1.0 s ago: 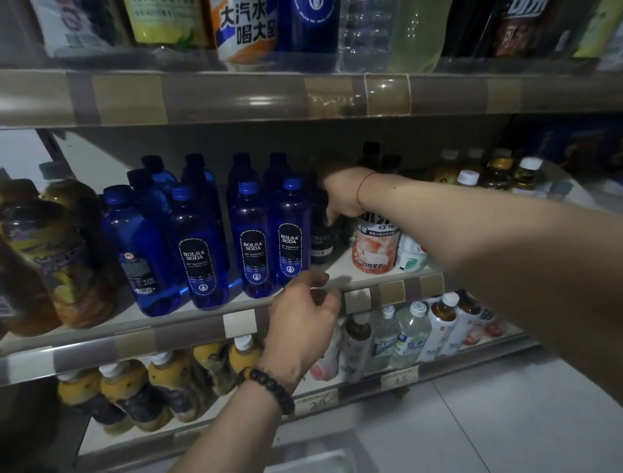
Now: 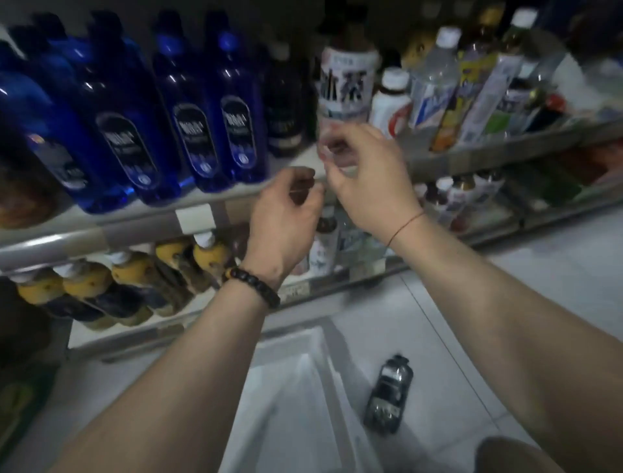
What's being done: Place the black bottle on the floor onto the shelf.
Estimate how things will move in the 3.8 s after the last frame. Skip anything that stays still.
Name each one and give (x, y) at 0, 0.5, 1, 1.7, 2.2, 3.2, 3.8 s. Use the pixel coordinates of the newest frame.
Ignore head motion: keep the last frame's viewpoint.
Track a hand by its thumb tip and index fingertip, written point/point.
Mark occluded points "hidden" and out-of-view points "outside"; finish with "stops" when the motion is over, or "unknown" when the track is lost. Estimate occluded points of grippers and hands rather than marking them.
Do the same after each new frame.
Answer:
black-label soda bottle with white cap: (389, 394) (398, 405) (390, 374) (311, 105) (273, 104) (279, 114) (273, 125)
left hand: (318, 180)/(311, 170) (395, 366)/(388, 348) (391, 375)/(373, 347) (332, 180)/(300, 97) (288, 166)/(278, 133) (251, 130)/(232, 98) (160, 173)/(132, 176)
right hand: (333, 165)/(325, 142) (389, 372)/(407, 358) (381, 382)/(391, 343) (318, 141)/(317, 66) (290, 125)/(268, 63) (285, 112)/(273, 43) (137, 62)/(155, 49)

